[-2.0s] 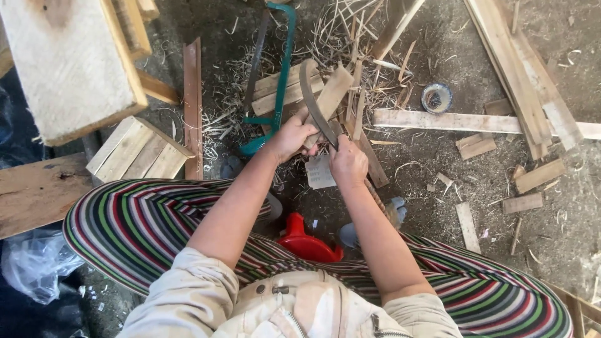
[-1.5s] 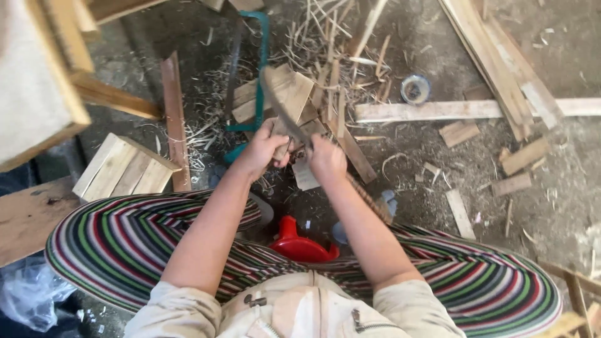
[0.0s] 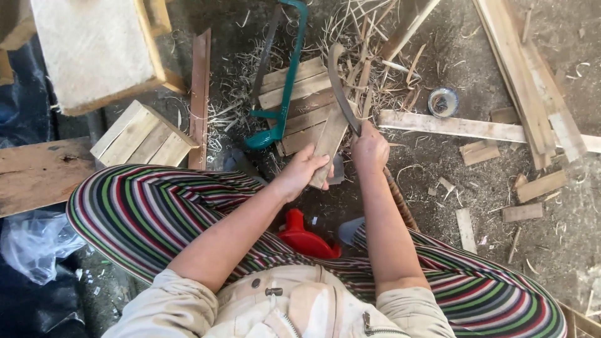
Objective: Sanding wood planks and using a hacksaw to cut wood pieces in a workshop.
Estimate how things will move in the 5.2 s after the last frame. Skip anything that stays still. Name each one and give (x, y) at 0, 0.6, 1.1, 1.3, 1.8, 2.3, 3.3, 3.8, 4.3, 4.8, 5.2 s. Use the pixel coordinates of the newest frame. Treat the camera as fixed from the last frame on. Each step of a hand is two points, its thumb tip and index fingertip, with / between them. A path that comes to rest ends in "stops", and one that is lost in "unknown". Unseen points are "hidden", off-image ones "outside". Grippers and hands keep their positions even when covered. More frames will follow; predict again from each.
short flat wooden slat: (330, 141) (316, 125) (321, 119) (326, 149) (333, 142) (328, 129) (337, 109) (323, 132) (326, 128) (318, 150) (346, 148)
curved machete with long wooden handle: (358, 129) (330, 140) (333, 145) (359, 128) (365, 135) (336, 139) (345, 140) (356, 128) (360, 143) (376, 131) (405, 123)
left hand: (327, 157)/(326, 155) (305, 131)/(311, 130) (312, 128)/(312, 135) (320, 148)/(319, 155) (329, 146)/(320, 153) (327, 145)/(318, 150) (333, 138)/(329, 127) (321, 153)/(318, 139) (334, 156)/(328, 150) (318, 143)/(324, 124) (345, 168)/(348, 169)
right hand: (356, 135)/(360, 133) (331, 150)/(338, 147) (337, 151)/(341, 150) (361, 139)/(361, 140) (364, 143)/(366, 145) (340, 145)/(339, 142) (349, 150)/(353, 146) (349, 138)/(356, 136) (357, 144)/(364, 145) (364, 135)/(370, 133) (399, 126)/(400, 125)

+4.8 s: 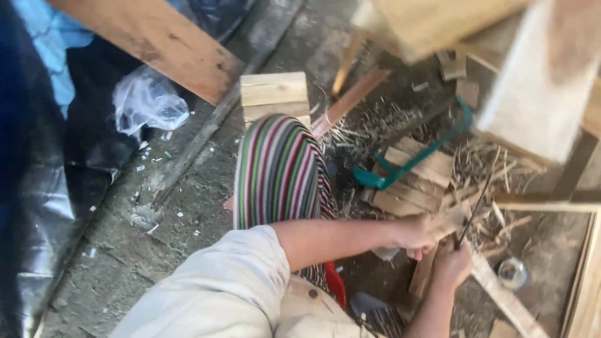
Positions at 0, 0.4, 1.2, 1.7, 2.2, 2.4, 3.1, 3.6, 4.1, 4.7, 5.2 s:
short flat wooden slat: (441, 225) (456, 242) (429, 209) (431, 217) (412, 210) (418, 217) (425, 184) (417, 217) (420, 216) (426, 203) (421, 242)
curved machete with long wooden handle: (459, 242) (488, 258) (420, 247) (437, 235) (436, 220) (464, 243) (448, 241) (449, 236) (460, 248) (411, 226) (463, 231)
left hand: (455, 224)/(460, 212) (443, 255)/(439, 256) (418, 239)/(416, 240) (423, 234)/(431, 234) (400, 224)/(408, 220) (408, 229)/(409, 227) (439, 202)/(431, 187) (420, 222)/(429, 209) (416, 228)/(422, 213) (414, 219)/(418, 209) (396, 252)/(414, 229)
right hand: (447, 237)/(450, 239) (482, 255)/(481, 255) (414, 245)/(416, 247) (425, 243)/(428, 238) (438, 229)/(441, 229) (454, 238)/(479, 234) (434, 232)/(442, 225) (436, 233)/(438, 236) (452, 239)/(451, 244) (407, 236)/(412, 236) (454, 235)/(458, 237)

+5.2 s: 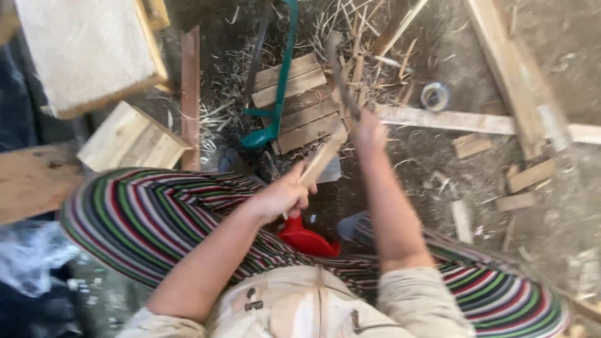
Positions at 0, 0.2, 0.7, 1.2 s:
short flat wooden slat: (316, 167) (293, 129) (298, 121) (306, 124)
curved machete with long wooden handle: (356, 115) (335, 131) (333, 132) (348, 115)
left hand: (302, 196)/(306, 161) (294, 165)/(288, 146) (286, 153)/(275, 131) (293, 161)/(284, 137)
right hand: (353, 123)/(358, 122) (336, 142)/(339, 139) (334, 147)/(335, 143) (343, 126)/(346, 126)

